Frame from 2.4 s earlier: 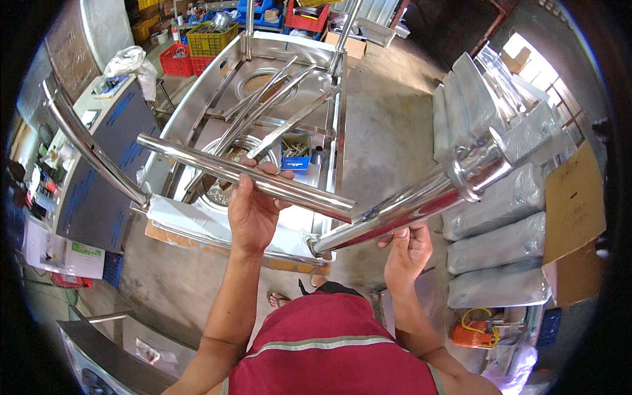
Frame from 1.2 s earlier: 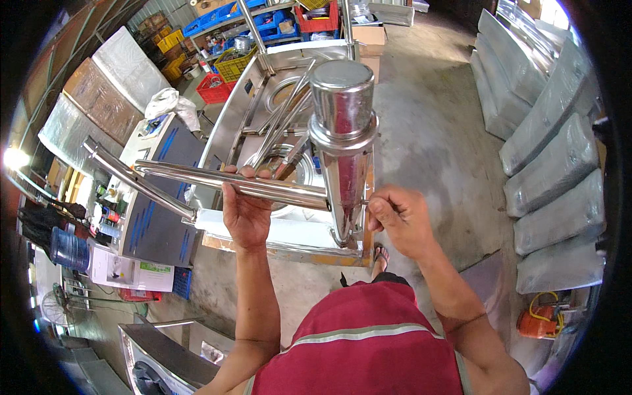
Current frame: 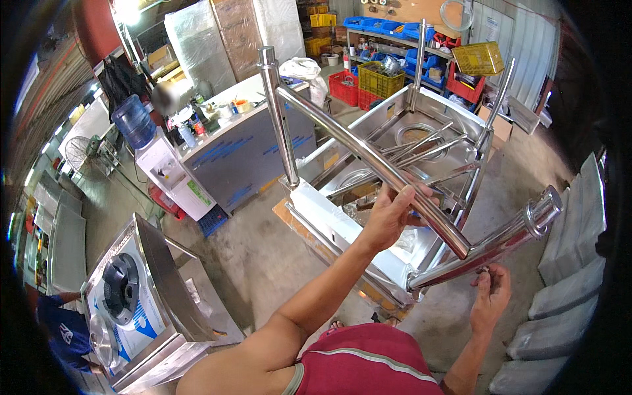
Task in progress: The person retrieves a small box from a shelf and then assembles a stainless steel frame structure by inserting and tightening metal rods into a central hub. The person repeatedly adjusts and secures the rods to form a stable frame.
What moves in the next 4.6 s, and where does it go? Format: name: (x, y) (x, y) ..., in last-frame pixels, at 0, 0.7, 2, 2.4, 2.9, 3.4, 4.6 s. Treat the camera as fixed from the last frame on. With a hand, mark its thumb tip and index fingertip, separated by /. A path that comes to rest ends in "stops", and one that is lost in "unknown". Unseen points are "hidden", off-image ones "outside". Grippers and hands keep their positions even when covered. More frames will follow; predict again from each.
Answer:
stainless steel crossbar tube: (375, 161) (383, 186) (374, 184) (378, 181) (377, 183) (376, 182) (369, 174)
long steel bolt: (484, 270) hidden (473, 268) (474, 269) (472, 269) (470, 270) hidden
left hand: (408, 187)/(412, 177) (392, 195)/(406, 186) (389, 191)/(400, 181) (393, 191)/(400, 182) (393, 191)/(401, 182) (392, 191)/(401, 182) (403, 194)/(408, 185)
right hand: (486, 273)/(487, 269) (485, 266)/(472, 275) (479, 267)/(469, 277) (482, 268)/(471, 277) (482, 268)/(473, 272) (476, 266)/(470, 271) (487, 265)/(479, 261)

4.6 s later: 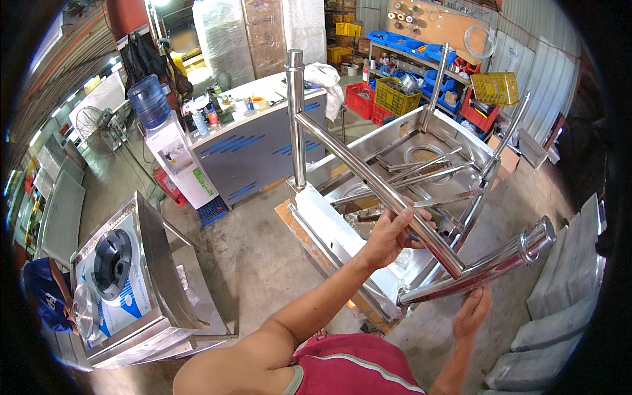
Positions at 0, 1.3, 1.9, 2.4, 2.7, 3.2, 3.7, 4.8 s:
stainless steel crossbar tube: (378, 187) (390, 189) (374, 196) (364, 186) (350, 206) (354, 213) (277, 251) (277, 251)
long steel bolt: hidden hidden (465, 286) (452, 286) hidden hidden hidden hidden
left hand: (407, 210)/(413, 202) (308, 116)/(311, 124) (380, 195)/(398, 205) (422, 265)/(424, 250) (418, 269)/(417, 267) (432, 283)/(428, 282) (339, 309)/(356, 314) (324, 346)/(329, 347)
right hand: (478, 288)/(471, 283) (477, 283)/(471, 283) (466, 287)/(466, 286) (447, 289)/(450, 290) (439, 302)/(445, 299) (441, 319)/(447, 304) (440, 212)/(438, 211) (429, 207)/(428, 203)

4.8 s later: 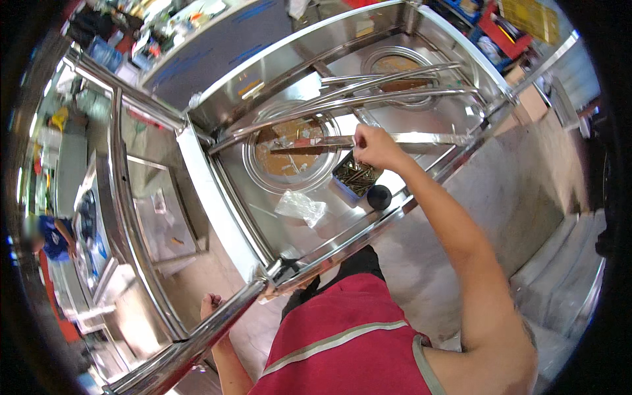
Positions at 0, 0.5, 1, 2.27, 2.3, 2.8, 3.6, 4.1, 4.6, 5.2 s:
stainless steel crossbar tube: (128, 222) (164, 180) hidden (127, 234) (127, 235) (144, 215) (142, 194) (131, 222) stops
long steel bolt: hidden hidden hidden (227, 349) (227, 349) (237, 352) (266, 354) (245, 342) (223, 358) (222, 357)
L-shaped hex key: (355, 144) (333, 233) (289, 364) (236, 360) (235, 359) (231, 363) (261, 362) (262, 356) (241, 376) (235, 372)
left hand: (206, 296)/(211, 298) (141, 245)/(137, 232) (182, 281)/(192, 256) (177, 296)/(201, 288) (177, 296)/(201, 287) (196, 294)/(220, 278) (201, 308)/(229, 295) (187, 297)/(207, 285) stops
right hand: (354, 153)/(358, 145) (349, 307)/(347, 288) (271, 350)/(272, 339) (240, 358)/(237, 361) (239, 358)/(238, 361) (230, 363)/(247, 366) (248, 362)/(264, 361) (278, 359)/(286, 358) (258, 386)/(259, 391) (249, 377)/(245, 382)

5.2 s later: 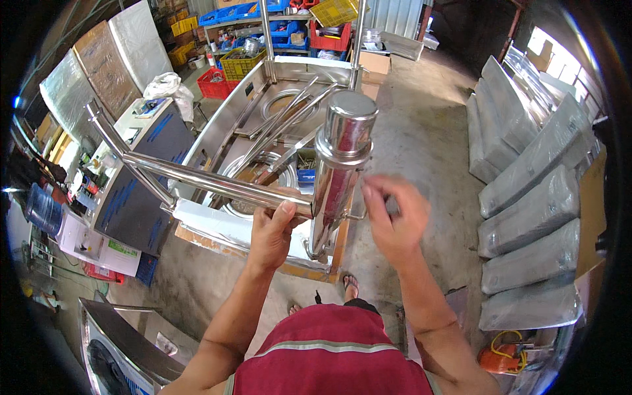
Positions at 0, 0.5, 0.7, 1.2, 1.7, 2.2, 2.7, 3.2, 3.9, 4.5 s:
L-shaped hex key: (363, 211) (361, 228) (358, 210) (358, 217) (354, 227) (352, 219) (358, 205) (368, 249) hidden hidden
left hand: (288, 202)/(294, 191) (283, 202)/(293, 193) (284, 202)/(290, 189) (286, 201)/(290, 191) (286, 202)/(290, 193) (285, 200)/(290, 188) (289, 201)/(294, 191) (287, 203)/(289, 188) (269, 235)/(280, 217) (273, 259)/(284, 235)
right hand: (371, 198)/(372, 192) (354, 254)/(354, 253) (363, 186)/(362, 186) (358, 223)/(365, 201) (355, 256)/(357, 242) (358, 211)/(362, 200) (370, 189)/(378, 173) (373, 242)/(372, 240) (281, 179)/(282, 178) (285, 220)/(282, 221)

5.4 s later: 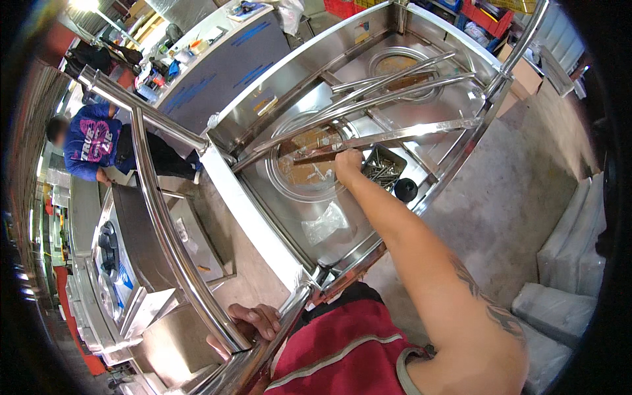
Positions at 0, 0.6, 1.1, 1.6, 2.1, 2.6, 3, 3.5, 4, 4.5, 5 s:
stainless steel crossbar tube: (168, 237) (162, 228) (160, 222) (166, 234) stops
L-shaped hex key: hidden hidden hidden hidden hidden hidden (477, 255) (468, 292) outside (177, 353) (133, 230)
long steel bolt: hidden hidden hidden hidden hidden (436, 168) (458, 238) (457, 267) outside (166, 328) (142, 200)
small curved metal washer plate: hidden hidden hidden hidden hidden hidden hidden (393, 148) (314, 367) (172, 310) (146, 196)
left hand: (205, 342)/(252, 319) (212, 334)/(250, 318) (214, 328)/(247, 315) (321, 324)/(323, 319) (393, 239)/(386, 233) (373, 167)/(371, 167) (372, 160)/(369, 159) (396, 157)/(384, 143) (310, 375)/(310, 356) (177, 321)/(169, 304) (150, 209)/(141, 200)
right hand: (343, 163)/(344, 160) (341, 145)/(344, 143) (349, 138)/(348, 146) (368, 143)/(366, 142) (373, 166)/(373, 163) (436, 167)/(437, 164) (466, 232)/(466, 227) (466, 268)/(469, 260) outside (169, 329)/(164, 329) (134, 214)/(122, 203)

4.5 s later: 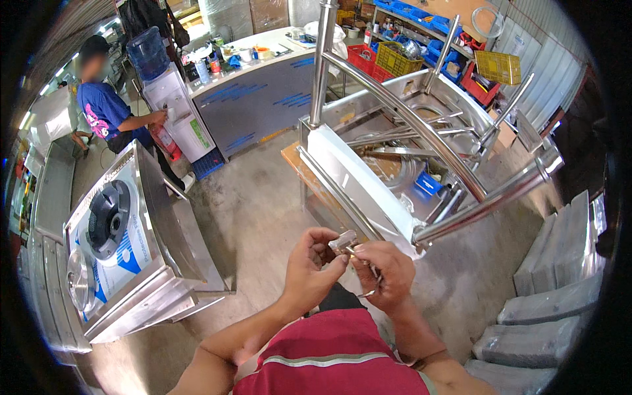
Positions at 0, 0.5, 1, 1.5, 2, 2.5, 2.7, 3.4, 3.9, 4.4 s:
stainless steel crossbar tube: (410, 117) (410, 117) (388, 122) (405, 130) (397, 124) (377, 106) (379, 103) (376, 94) (376, 95) (378, 104)
L-shaped hex key: (367, 293) (292, 145) (326, 104) (330, 89) (329, 90) (319, 87) stops
long steel bolt: (357, 254) (323, 121) (305, 62) (316, 58) (317, 65) hidden hidden hidden hidden hidden
small curved metal washer plate: (343, 242) (287, 130) (307, 63) (317, 59) (322, 67) hidden hidden hidden hidden hidden
left hand: (346, 257)/(336, 235) (286, 145)/(281, 130) (301, 61)/(302, 60) (313, 57)/(318, 58) (316, 67)/(320, 64) (311, 66)/(314, 62) (307, 61)/(310, 63) (305, 60)/(304, 62) (303, 61)/(304, 65) (312, 62)/(312, 64)
right hand: (352, 260)/(359, 254) (282, 136)/(283, 115) (324, 91)/(333, 97) (345, 80)/(338, 90) (344, 79)/(337, 88) (332, 75)/(337, 78) (327, 74)/(333, 77) (326, 72)/(332, 72) (326, 70)/(334, 71) (329, 73)/(336, 77)

